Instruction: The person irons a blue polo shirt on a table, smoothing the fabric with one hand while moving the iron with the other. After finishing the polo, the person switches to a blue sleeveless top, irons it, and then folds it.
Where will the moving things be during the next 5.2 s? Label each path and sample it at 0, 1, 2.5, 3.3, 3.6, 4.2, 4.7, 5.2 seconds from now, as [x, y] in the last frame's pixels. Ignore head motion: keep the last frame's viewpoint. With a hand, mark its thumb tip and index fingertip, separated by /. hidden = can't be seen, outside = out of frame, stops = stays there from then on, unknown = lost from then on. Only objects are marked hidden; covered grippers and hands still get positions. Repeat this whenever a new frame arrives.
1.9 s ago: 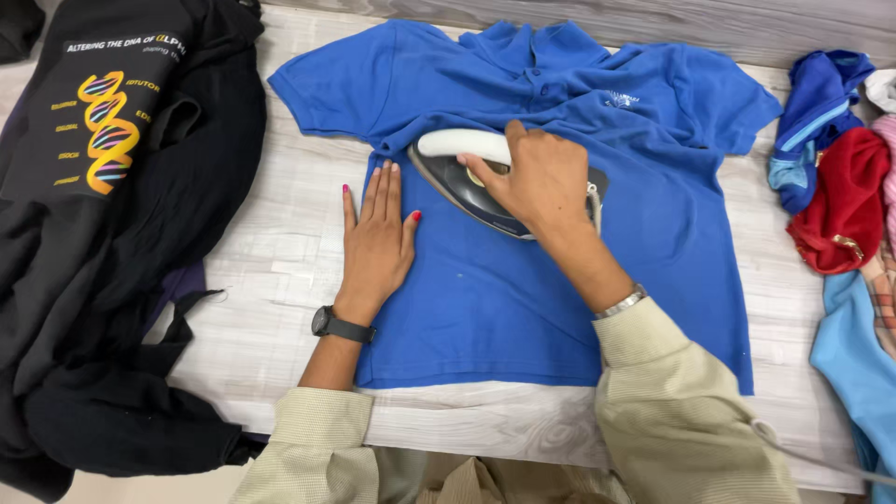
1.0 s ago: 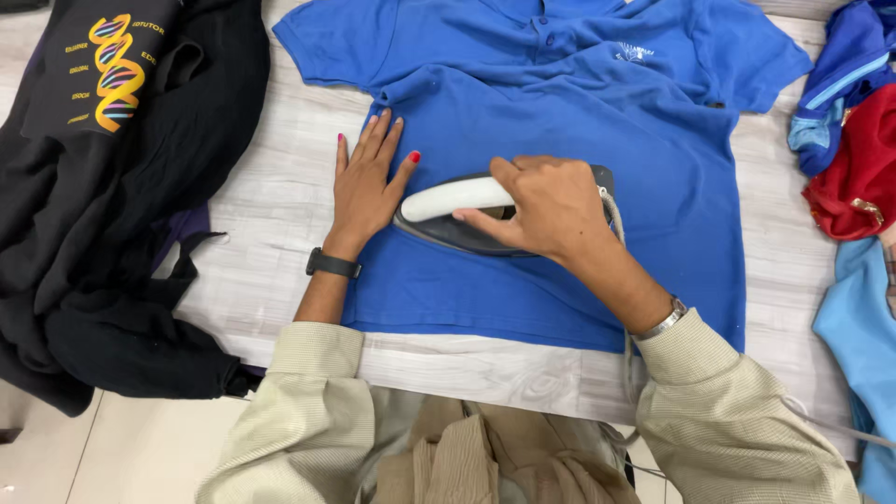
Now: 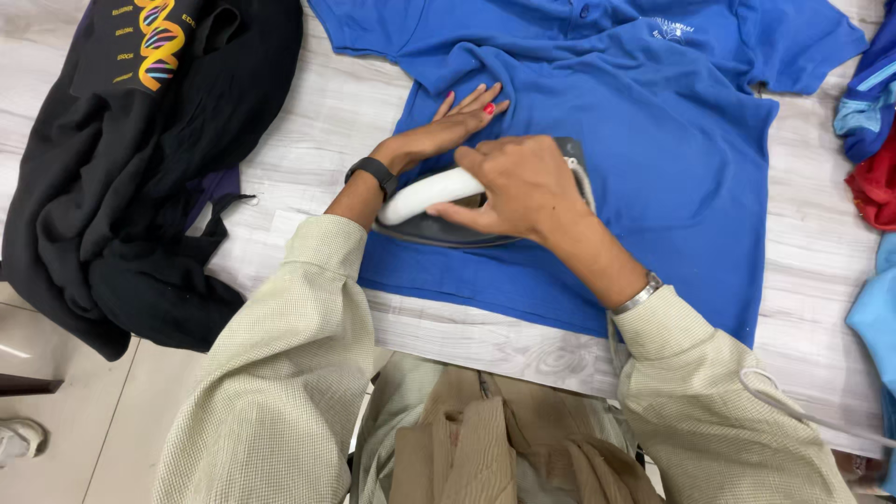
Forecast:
iron with white handle: [476, 199] [630, 217] [719, 163] [695, 120] [695, 54] [753, 117] [752, 121] [612, 187]
blue polo shirt: [581, 140] [581, 140] [580, 174] [561, 190] [561, 196] [561, 196] [561, 196] [538, 201]
left hand: [487, 113]/[507, 103] [511, 134]/[519, 93] [627, 273]/[657, 230] [610, 143]/[611, 93] [610, 143]/[612, 93] [607, 140]/[613, 94] [601, 152]/[608, 108] [423, 98]/[412, 58]
right hand: [435, 209]/[477, 174] [606, 217]/[658, 184] [729, 147]/[792, 159] [699, 73]/[737, 35] outside [771, 56]/[816, 30] [770, 63]/[809, 37] [617, 155]/[618, 101]

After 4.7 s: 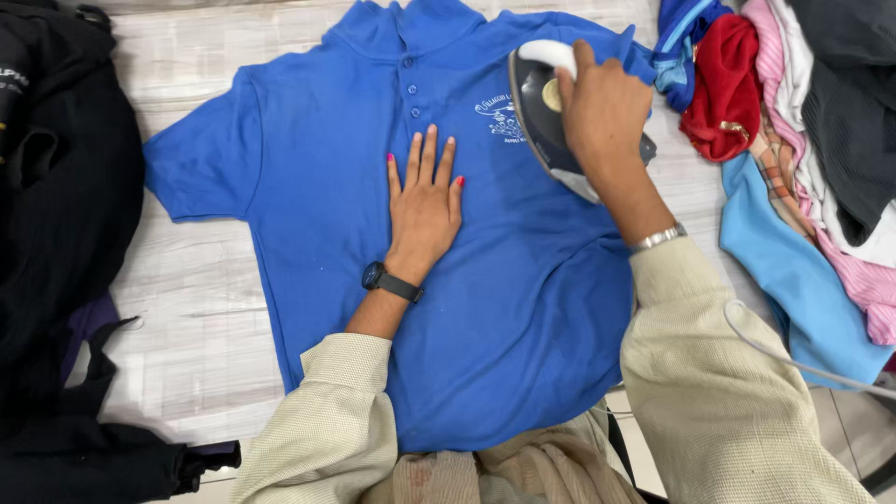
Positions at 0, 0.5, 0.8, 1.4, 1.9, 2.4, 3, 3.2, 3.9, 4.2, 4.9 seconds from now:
iron with white handle: [567, 119] [471, 211] [387, 188] [557, 174] [491, 234] [350, 149] [362, 228] [333, 160] [406, 245] [375, 165] [488, 211]
blue polo shirt: [437, 231] [420, 237] [410, 233] [439, 225] stops
left hand: [459, 178]/[450, 137] [275, 175]/[250, 139] [256, 182]/[231, 147] [291, 183]/[249, 148] [299, 180]/[270, 150] [271, 171]/[245, 140] [265, 166]/[246, 139] [267, 168]/[246, 138] [281, 170]/[244, 133] [304, 182]/[286, 139] [306, 175]/[292, 135]
right hand: [561, 71]/[581, 44] [464, 183]/[448, 136] [383, 158]/[366, 115] [577, 144]/[575, 107] [502, 221]/[486, 176] [328, 110]/[314, 70] [357, 207]/[329, 172] [313, 122]/[295, 87] [405, 229]/[379, 187] [360, 128]/[345, 88] [484, 194]/[456, 161]

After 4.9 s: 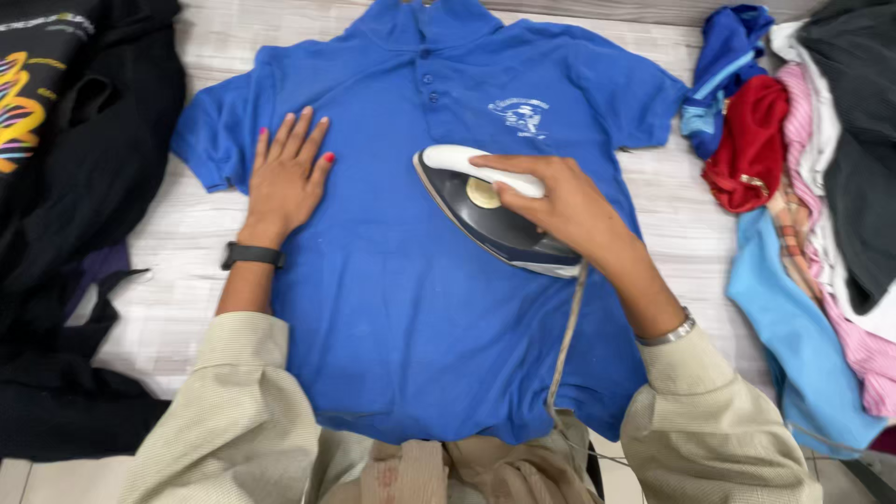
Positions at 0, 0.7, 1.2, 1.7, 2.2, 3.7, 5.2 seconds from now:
iron with white handle: [498, 207] [642, 228] [722, 233] [797, 231] [792, 236] [763, 242] [763, 242]
blue polo shirt: [441, 224] [441, 224] [441, 224] [441, 224] [439, 215] [463, 233] [452, 267]
left hand: [330, 157]/[323, 118] [454, 37]/[496, 23] [539, 62]/[578, 50] [613, 222]/[620, 158] [548, 236]/[566, 191] [398, 138]/[320, 103] [458, 173]/[422, 136]
right hand: [497, 190]/[475, 156] [655, 216]/[643, 181] [749, 217]/[750, 175] [837, 214]/[840, 172] [788, 208]/[821, 164] [569, 112]/[613, 71] [483, 153]/[454, 137]

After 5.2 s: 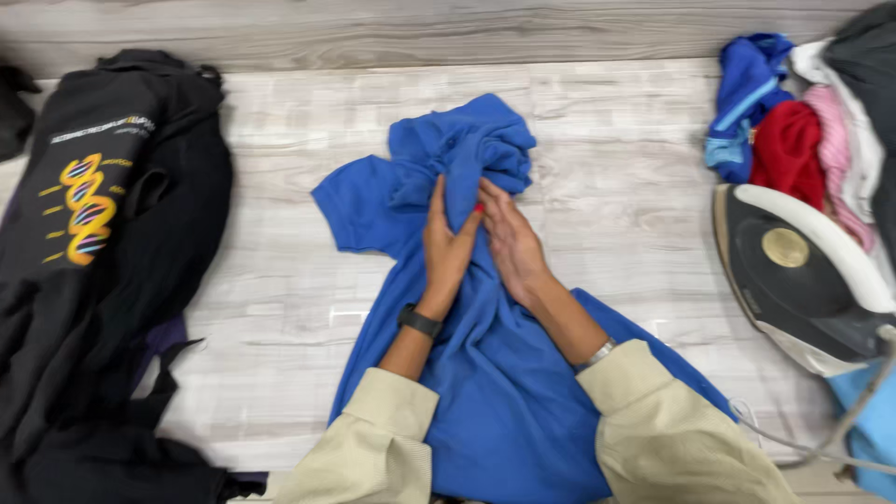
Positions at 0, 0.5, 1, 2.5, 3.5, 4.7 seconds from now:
blue polo shirt: [476, 301] [471, 301] [469, 301] [470, 290] [11, 320] [220, 237]
left hand: [478, 210]/[443, 176] [449, 221]/[423, 185] [455, 229]/[426, 193] [436, 342]/[429, 277] [40, 414]/outside [502, 240]/[526, 233]
right hand: [504, 193]/[474, 177] [472, 228]/[467, 210] [498, 224]/[499, 201] [485, 168]/[500, 127] [216, 89]/[254, 67] [771, 246]/[825, 215]

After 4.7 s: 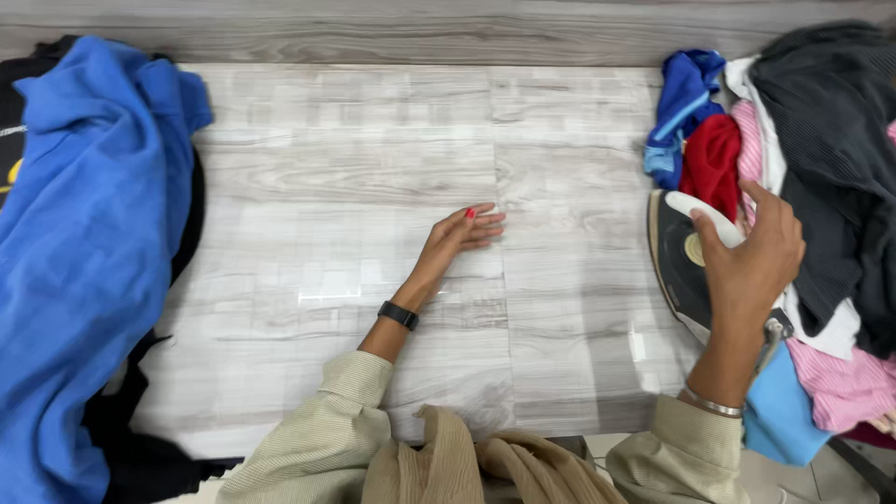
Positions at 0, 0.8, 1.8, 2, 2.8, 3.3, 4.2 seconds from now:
iron with white handle: [703, 266] [636, 164] [631, 121] [631, 121] [630, 117] [629, 113] [699, 128]
blue sleeveless top with light blue yoke: [682, 112] [682, 112] [697, 102] [781, 82] [723, 122] [305, 179] [428, 157]
red garment with gold trim: [711, 162] [711, 162] [711, 162] [768, 163] [839, 173] [699, 203] [699, 203]
left hand: [468, 213]/[490, 209] [532, 205]/[518, 168] [523, 198]/[529, 181] [520, 192]/[525, 178] [571, 115]/[588, 99] [221, 187]/[202, 171] [471, 247]/[484, 195]
right hand: [691, 221]/[733, 195] [637, 122]/[660, 103] [690, 134]/[708, 117] [800, 96]/[812, 100] [802, 197]/[819, 180] [603, 138]/[641, 85] [647, 147]/[697, 103]

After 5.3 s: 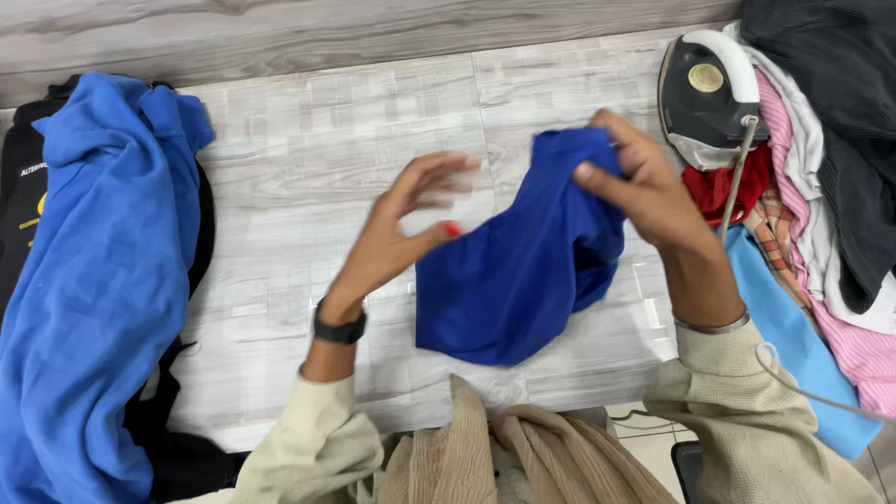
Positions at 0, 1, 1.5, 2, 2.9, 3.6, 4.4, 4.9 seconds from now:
iron with white handle: [708, 98] [708, 98] [708, 98] [708, 98] [708, 98] [678, 78] [440, 138] [427, 165]
blue sleeveless top with light blue yoke: [529, 255] [414, 156] [425, 153] [430, 81] [467, 229] [451, 231] stops
left hand: [459, 226]/[454, 172] [167, 196]/[180, 170] [214, 108]/[218, 89] [177, 171]/[208, 141] [396, 199]/[378, 164] [391, 196]/[373, 163] [415, 176]/[402, 145] [415, 174]/[404, 142]
right hand: [573, 171]/[584, 162] [663, 201]/[651, 180] [635, 62]/[615, 65] [735, 93]/[717, 79] [538, 168]/[547, 128] [705, 72]/[729, 41] [475, 152]/[492, 124] [489, 206]/[488, 152]

